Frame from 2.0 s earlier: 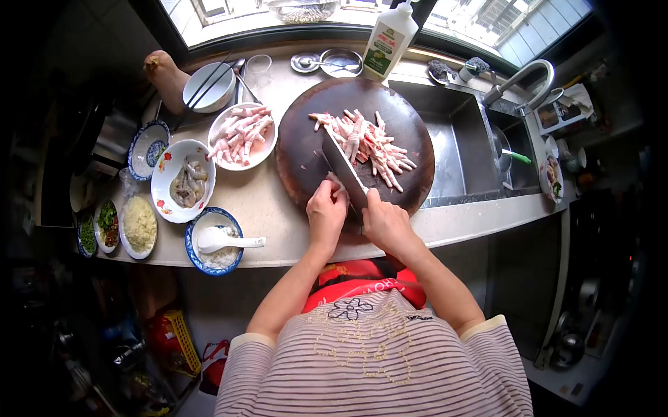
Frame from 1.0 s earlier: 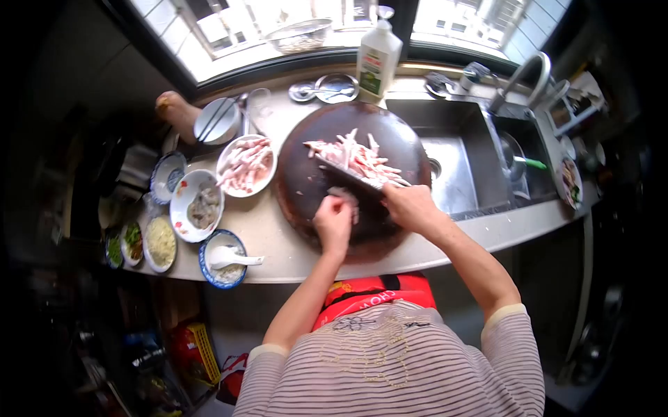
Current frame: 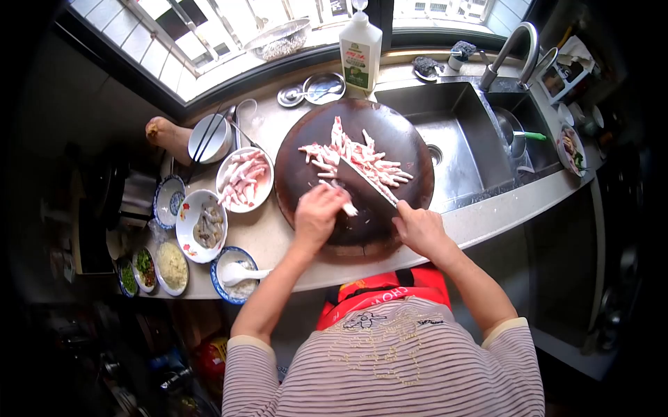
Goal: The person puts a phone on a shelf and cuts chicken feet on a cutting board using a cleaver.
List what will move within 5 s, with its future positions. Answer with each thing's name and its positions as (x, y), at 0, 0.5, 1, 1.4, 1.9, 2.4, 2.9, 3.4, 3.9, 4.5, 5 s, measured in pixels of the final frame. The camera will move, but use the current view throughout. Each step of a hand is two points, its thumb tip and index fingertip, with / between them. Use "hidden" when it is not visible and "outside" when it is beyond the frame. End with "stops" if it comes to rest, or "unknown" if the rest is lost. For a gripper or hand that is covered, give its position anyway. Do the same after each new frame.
steel cleaver: (366, 183) (336, 197) (332, 196) (351, 208) (330, 196) (316, 186) (349, 205) (367, 180) (351, 193) (345, 180) (335, 196)
raw chicken foot: (340, 199) (337, 219) (326, 217) (335, 220) (346, 223) (356, 228) (366, 232) (342, 191) (315, 192) (315, 192) hidden
raw chicken foot: hidden hidden hidden hidden hidden hidden hidden hidden hidden (309, 204) (333, 211)
left hand: (332, 206)/(341, 196) (336, 216)/(334, 209) (335, 219)/(330, 211) (345, 219)/(341, 213) (346, 220)/(345, 212) (356, 222)/(349, 216) (359, 228)/(354, 223) (332, 199)/(329, 197) (253, 172)/(245, 164) (311, 210)/(304, 199) (332, 220)/(330, 216)
right hand: (396, 220)/(404, 213) (373, 227)/(380, 222) (371, 223)/(373, 217) (389, 234)/(389, 227) (371, 222)/(370, 214) (361, 216)/(362, 207) (387, 231)/(389, 221) (399, 208)/(403, 197) (386, 223)/(393, 218) (375, 212)/(381, 203) (370, 231)/(378, 229)

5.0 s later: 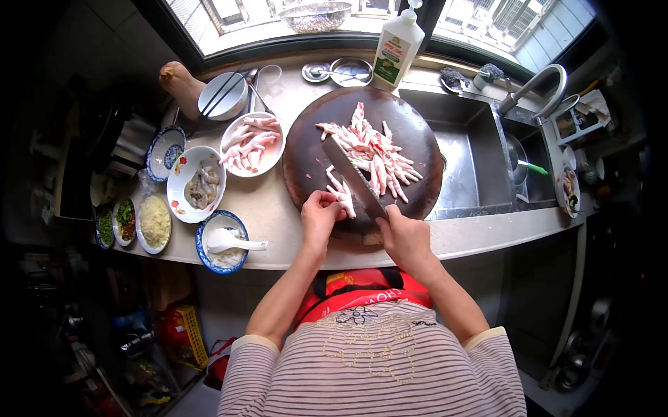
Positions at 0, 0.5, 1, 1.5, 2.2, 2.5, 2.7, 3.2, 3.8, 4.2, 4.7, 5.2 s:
steel cleaver: (353, 177) (344, 184) (318, 168) (329, 171) (334, 170) (329, 167) (310, 131) (329, 154) (353, 163) (341, 174) (362, 172) (345, 167)
left hand: (339, 203)/(337, 198) (350, 196)/(344, 199) (351, 194)/(344, 192) (350, 194)/(344, 193) (341, 198)/(337, 194) (345, 202)/(345, 205) (343, 202)/(345, 207) (345, 203)/(346, 206) (347, 203)/(347, 206) (348, 201)/(348, 206) (346, 204)/(345, 208) (349, 208)/(347, 211)
right hand: (380, 220)/(388, 219) (377, 225)/(384, 221) (363, 205)/(365, 195) (367, 208)/(370, 196) (369, 209)/(373, 200) (363, 201)/(369, 196) (357, 189)/(362, 185) (362, 189)/(371, 183) (376, 193)/(384, 186) (372, 205)/(380, 194) (388, 204)/(398, 194) (375, 204)/(384, 196)

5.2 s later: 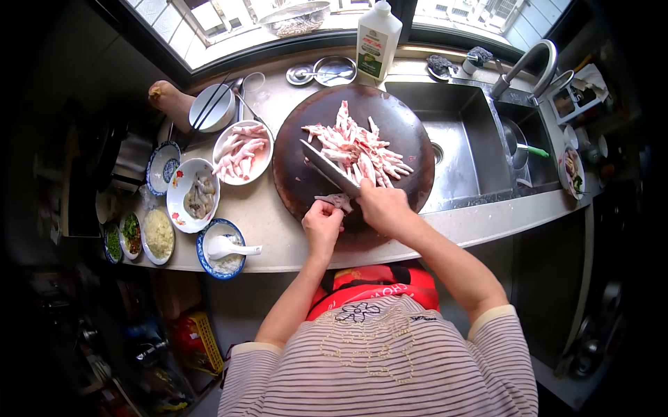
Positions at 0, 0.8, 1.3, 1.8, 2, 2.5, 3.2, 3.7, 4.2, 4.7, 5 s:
steel cleaver: (330, 168) (331, 184) (326, 178) (317, 173) (334, 186) (340, 183) (337, 188) (364, 163) (335, 179) (350, 177) (348, 175)
raw chicken foot: (337, 201) (334, 203) (337, 203) (339, 203) (336, 204) (332, 203) (331, 194) (336, 157) hidden hidden hidden
left hand: (338, 207)/(336, 211) (335, 208)/(336, 212) (335, 209)/(336, 214) (335, 209)/(336, 214) (336, 209)/(335, 212) (327, 209)/(327, 212) (345, 203)/(337, 200) (333, 169)/(327, 153) (252, 145)/(246, 135) (323, 187)/(320, 176) (315, 193)/(297, 188)
right hand: (362, 202)/(371, 193) (363, 223)/(372, 220) (362, 221)/(371, 218) (357, 221)/(366, 215) (367, 217)/(376, 212) (370, 210)/(381, 202) (376, 217)/(377, 211) (389, 198)/(398, 192) (365, 213)/(376, 209) (373, 211)/(386, 209) (373, 211)/(382, 205)

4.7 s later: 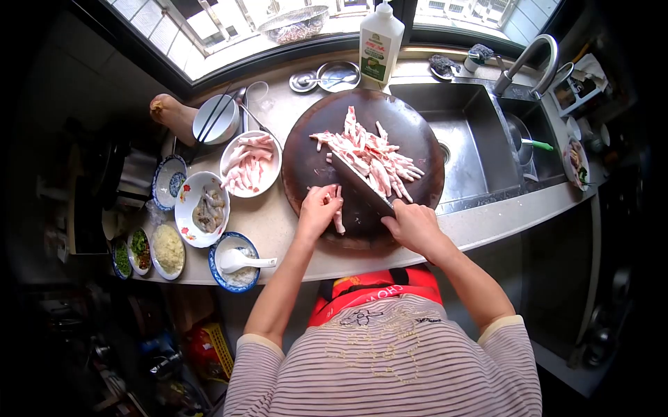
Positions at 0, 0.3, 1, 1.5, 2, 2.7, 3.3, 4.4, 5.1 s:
steel cleaver: (362, 185) (360, 183) (360, 186) (319, 184) (327, 193) (303, 170) (303, 164) (292, 144) (313, 187)
left hand: (335, 196)/(332, 184) (328, 202)/(309, 198) (330, 205)/(315, 194) (333, 210)/(326, 210) (330, 207)/(328, 211) (327, 209)/(327, 209) (329, 215)/(331, 222) stops
right hand: (387, 218)/(400, 215) (387, 218)/(396, 211) (387, 220)/(393, 212) (354, 220)/(354, 207) (359, 231)/(363, 224) (340, 207)/(342, 197) (335, 212)/(340, 200) (331, 211)/(337, 198) (339, 217)/(347, 208)

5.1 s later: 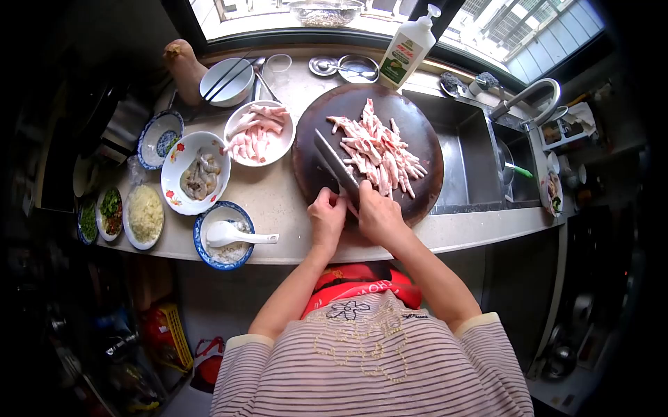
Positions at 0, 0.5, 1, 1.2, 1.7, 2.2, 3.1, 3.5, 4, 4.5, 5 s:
steel cleaver: (336, 164) (343, 167) (348, 162) (382, 160) (351, 179) (374, 165) (342, 161) (339, 173) (331, 155) (357, 141) (366, 143)
raw chicken foot: (348, 202) (349, 202) (342, 199) (342, 157) (364, 152) hidden hidden hidden hidden hidden hidden
raw chicken foot: hidden hidden hidden hidden hidden (325, 152) (335, 189) (334, 191) (333, 193) (336, 190) (340, 199)
left hand: (341, 196)/(338, 202) (344, 196)/(340, 201) (339, 194)/(334, 203) (341, 166)/(339, 173) (277, 113)/(277, 108) (313, 155)/(311, 154) (332, 190)/(327, 192) (330, 188)/(327, 191) (331, 185)/(327, 191) (334, 188)/(330, 194) (338, 200)/(335, 208)
right hand: (358, 197)/(367, 190) (370, 210)/(372, 200) (380, 202)/(383, 192) (402, 196)/(408, 185) (389, 213)/(390, 205) (389, 204)/(398, 197) (368, 208)/(374, 203) (365, 218)/(369, 211) (355, 197)/(361, 188) (370, 185)/(379, 178) (373, 199)/(381, 192)

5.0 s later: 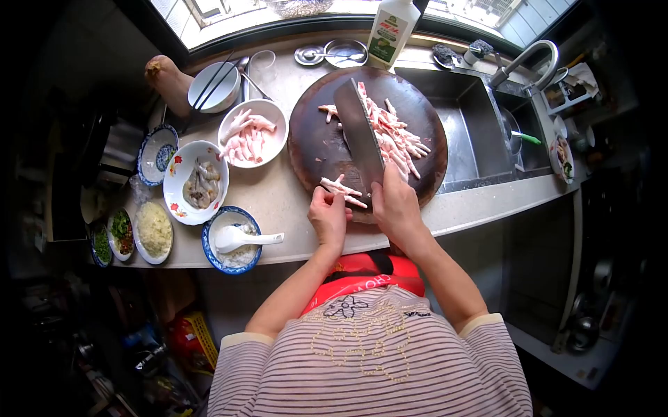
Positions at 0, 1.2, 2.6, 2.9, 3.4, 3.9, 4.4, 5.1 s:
steel cleaver: (359, 129) (330, 153) (332, 148) (333, 116) (340, 109) (375, 126) (432, 138) (338, 155)
raw chicken foot: (341, 190) (338, 183) (350, 186) (352, 185) (354, 186) (353, 187) (346, 144) hidden
left hand: (340, 191)/(338, 199) (337, 178)/(335, 188) (345, 188)/(342, 193) (344, 190)/(344, 195) (348, 189)/(344, 195) (347, 190)/(345, 193) (335, 138)/(333, 138) (336, 172)/(329, 169)
right hand: (374, 187)/(382, 178) (359, 194)/(365, 188) (364, 188)/(368, 179) (362, 181)/(371, 173) (368, 176)/(376, 168) (396, 167)/(403, 160) (436, 167)/(443, 166) (368, 198)/(371, 191)

